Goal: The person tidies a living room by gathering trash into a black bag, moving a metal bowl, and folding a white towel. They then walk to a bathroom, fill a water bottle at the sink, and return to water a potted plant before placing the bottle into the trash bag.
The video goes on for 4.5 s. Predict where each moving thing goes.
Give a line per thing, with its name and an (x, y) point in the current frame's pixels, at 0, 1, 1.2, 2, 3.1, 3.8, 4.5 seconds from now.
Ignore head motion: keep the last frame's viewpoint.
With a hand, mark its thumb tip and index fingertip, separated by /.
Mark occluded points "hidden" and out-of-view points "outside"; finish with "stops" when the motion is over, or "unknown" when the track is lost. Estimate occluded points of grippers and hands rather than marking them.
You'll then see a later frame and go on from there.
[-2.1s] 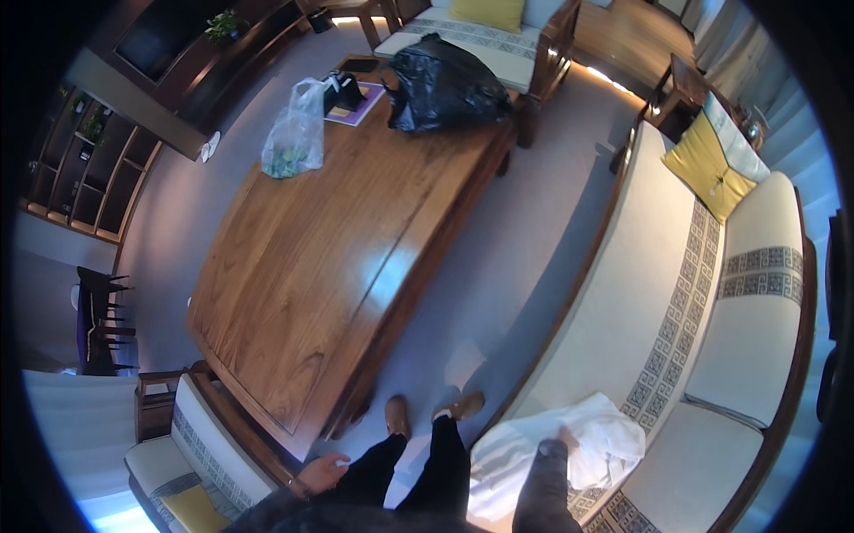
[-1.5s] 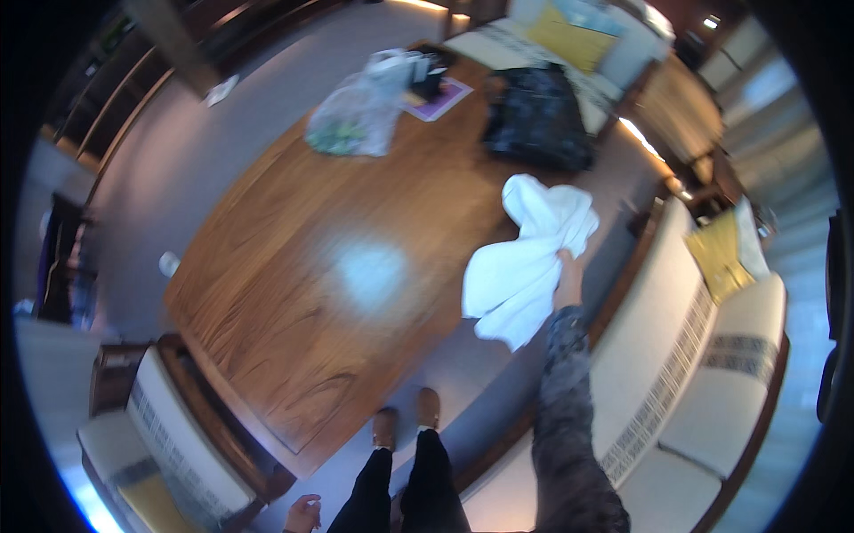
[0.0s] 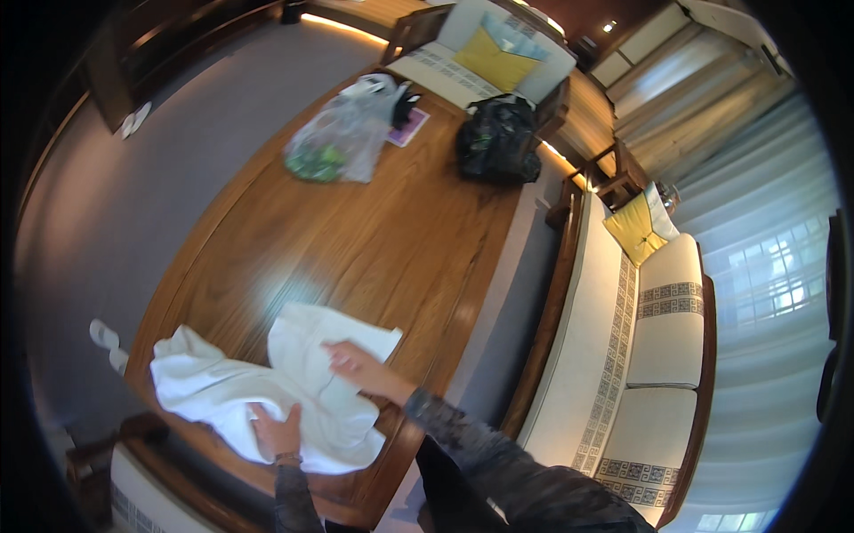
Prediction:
white towel: (274, 386) (252, 337) (245, 329) (270, 286) (270, 286) (270, 286) hidden
black trash bag: (498, 140) (493, 175) (501, 227) outside hidden hidden (82, 436)
left hand: (295, 410)/(249, 400) (255, 351)/(225, 313) (253, 335)/(219, 298) outside (63, 443)/(71, 450) unknown
right hand: (335, 367)/(327, 344) (541, 206)/(532, 198) (574, 229)/(564, 214) unknown

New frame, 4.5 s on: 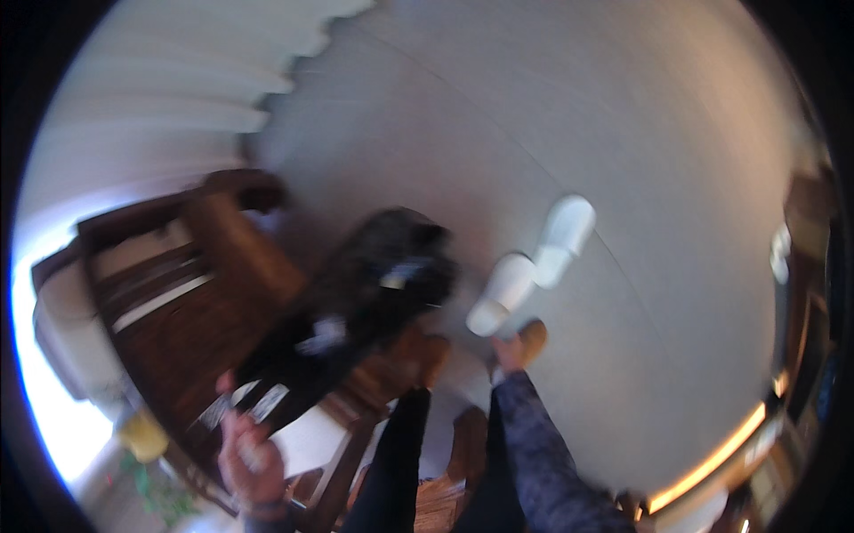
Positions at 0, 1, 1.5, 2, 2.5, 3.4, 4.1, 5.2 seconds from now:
black trash bag: (354, 313) (417, 311) (640, 303) hidden hidden (805, 242) stops
white slipper: (502, 293) (557, 231) (740, 279) hidden (822, 256) hidden hidden hidden
white slipper: (564, 240) (583, 218) (754, 291) hidden (817, 269) hidden hidden hidden
white slipper: (781, 266) (781, 266) (781, 266) (781, 266) (781, 266) (781, 266) (783, 239) (789, 254)
crumpled white tissue: (251, 453) (429, 500) (586, 491) hidden hidden (823, 258) (817, 249) (816, 260)
left hand: (237, 422)/(229, 398) (303, 413)/(291, 370) (615, 442)/(573, 353) unknown
right hand: (493, 338)/(505, 332) (554, 242)/(579, 243) (733, 309)/(741, 297) (821, 306)/(828, 293) (813, 280)/(814, 273) (777, 263)/(775, 271) (781, 237)/(777, 239) (786, 248)/(787, 244)

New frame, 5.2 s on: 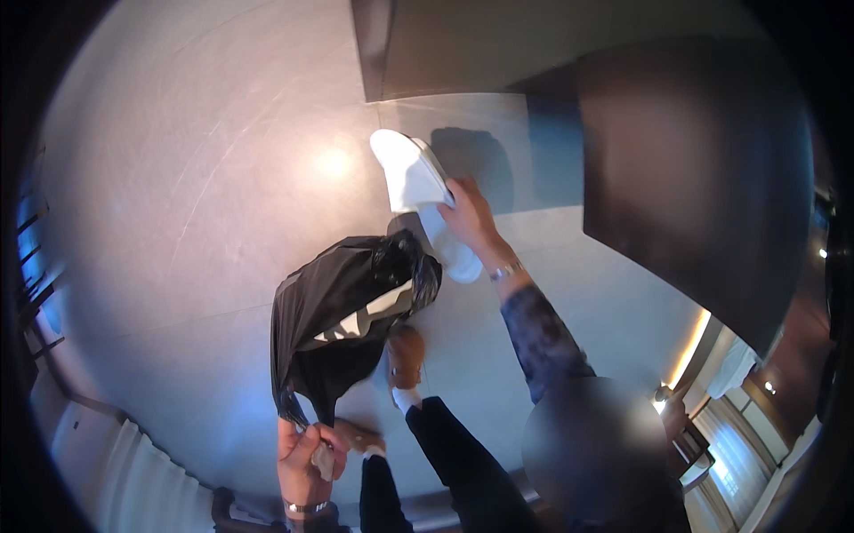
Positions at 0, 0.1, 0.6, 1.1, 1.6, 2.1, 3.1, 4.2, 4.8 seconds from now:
black trash bag: (347, 313) (362, 325) (585, 462) (693, 418) (751, 354) (764, 289) (741, 241) (748, 237) (745, 232)
white slipper: (444, 227) (476, 257) (506, 493) hidden hidden hidden hidden hidden hidden
white slipper: (407, 171) (429, 204) (522, 459) hidden hidden hidden hidden hidden hidden
crumpled white tissue: (324, 460) (337, 474) outside (718, 483) (762, 377) (771, 297) (753, 265) hidden (756, 258)
plastic bottle and white paper: hidden hidden hidden hidden (758, 202) (758, 202) (745, 189) (746, 245) hidden
left hand: (306, 423)/(298, 391) (322, 440)/(315, 407) outside (726, 459)/(723, 472) (765, 363)/(765, 355) (771, 287)/(770, 283) (750, 260)/(752, 268) (749, 239)/(756, 248) (756, 252)/(745, 246)
right hand: (440, 204)/(442, 182) (476, 249)/(480, 211) (526, 462)/(527, 455) (657, 400)/(657, 390) (736, 366)/(731, 370) (758, 305)/(757, 302) (735, 182)/(731, 189) (736, 250)/(735, 244) (738, 205)/(734, 201)

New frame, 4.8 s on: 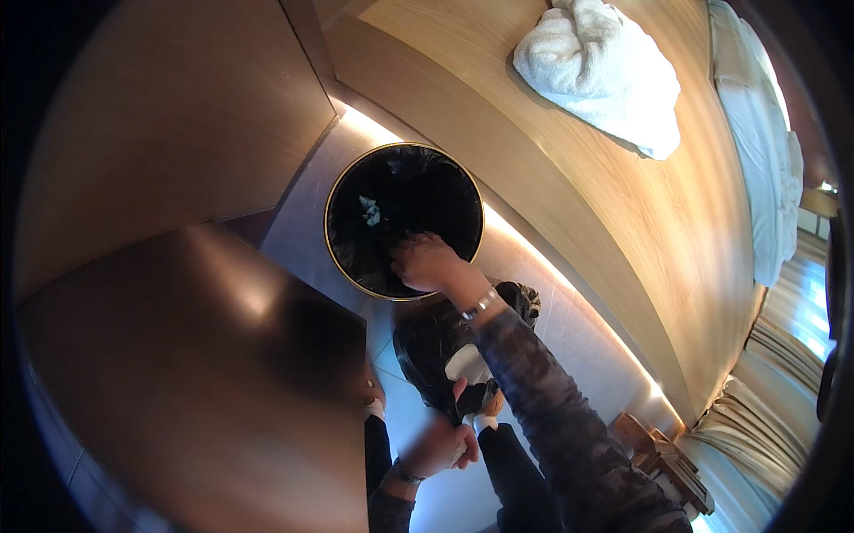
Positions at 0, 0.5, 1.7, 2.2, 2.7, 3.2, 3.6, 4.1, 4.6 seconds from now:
black trash bag: (447, 346) (453, 340) (449, 342) (455, 343) (453, 348) (457, 338) (454, 336) (425, 342) (427, 335)
crumpled white tissue: (458, 453) (458, 454) (456, 439) (453, 444) (450, 446) (446, 435) (446, 393) hidden hidden
small teal wrapper: (370, 209) (370, 209) (476, 282) hidden hidden hidden hidden hidden hidden
small teal wrapper: hidden hidden (384, 211) (384, 211) (430, 242) (446, 352) (434, 357) hidden hidden
left hand: (465, 426)/(461, 386) (469, 424)/(468, 390) (465, 410)/(453, 374) (461, 416)/(448, 376) (453, 415)/(442, 386) (439, 403)/(432, 373) (412, 394)/(422, 366) (438, 404)/(433, 367) (436, 403)/(435, 367)
right hand: (400, 273)/(396, 260) (399, 276)/(398, 275) (487, 298)/(479, 285) (414, 258)/(397, 241) (450, 282)/(442, 274) (467, 407)/(463, 394) (452, 393)/(441, 371) (390, 214)/(392, 216) (380, 218)/(380, 221)

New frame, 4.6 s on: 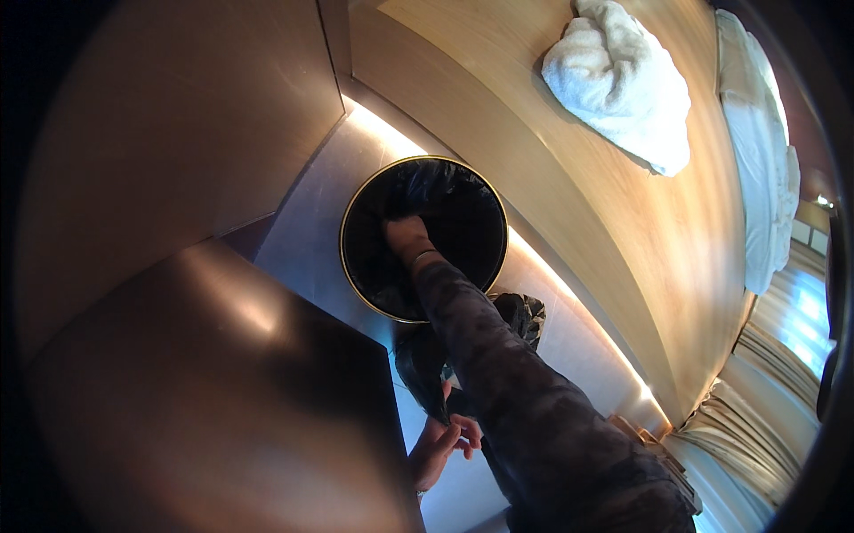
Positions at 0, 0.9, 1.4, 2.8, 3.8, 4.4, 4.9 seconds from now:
black trash bag: (440, 353) (459, 360) (449, 359) (464, 359) (454, 359) (478, 359) (487, 365)
crumpled white tissue: hidden (437, 243) hidden (428, 227) (409, 225) hidden hidden
black waste bin with gold rim: (423, 239) (423, 239) (423, 239) (423, 239) (423, 239) (423, 239) (356, 221)
small teal wrapper: hidden (462, 365) hidden (465, 364) (461, 359) (473, 374) (479, 372)
left hand: (452, 424)/(446, 383) (465, 423)/(454, 383) (464, 423)/(453, 383) (465, 422)/(454, 381) (459, 417)/(449, 381) (460, 424)/(445, 383) (471, 429)/(456, 390)
right hand: (384, 222)/(384, 225) (441, 247)/(441, 220) (410, 208)/(419, 203) (429, 218)/(426, 208) (414, 212)/(417, 211) (492, 356)/(494, 334) (443, 275)/(470, 230)

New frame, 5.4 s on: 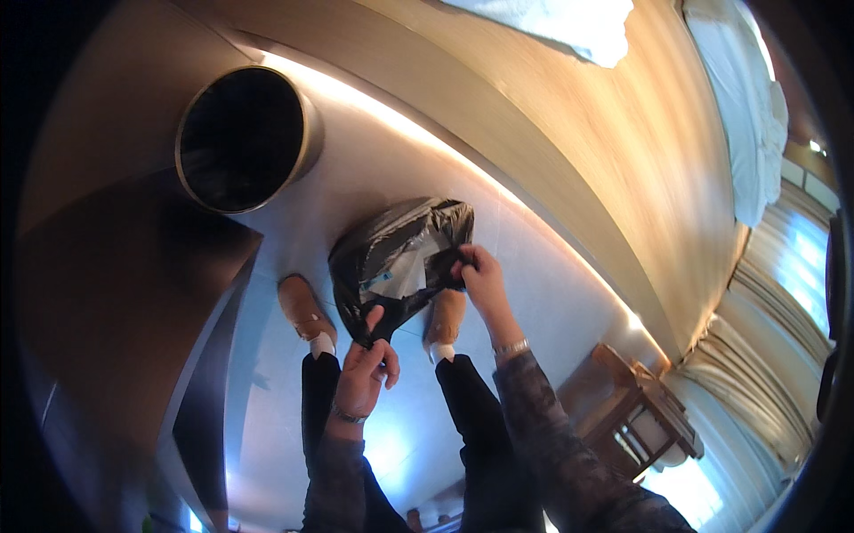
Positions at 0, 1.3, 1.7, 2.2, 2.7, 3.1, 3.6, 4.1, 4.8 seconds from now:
black trash bag: (400, 264) (291, 449) (286, 416) stops
left hand: (376, 341)/(379, 309) (318, 470)/(324, 475) (297, 429)/(294, 428) (292, 444)/(281, 443) (278, 466)/(268, 466) (147, 514)/(139, 519) (141, 516)/(134, 515) (148, 525)/(141, 529) (284, 462)/(284, 454)
right hand: (462, 271)/(457, 249) (342, 485)/(330, 469) (373, 448)/(367, 436) (382, 451)/(375, 441) (407, 418)/(404, 409) (406, 421)/(403, 412) (401, 422)/(398, 414) (407, 415)/(404, 408) (365, 437)/(357, 428)

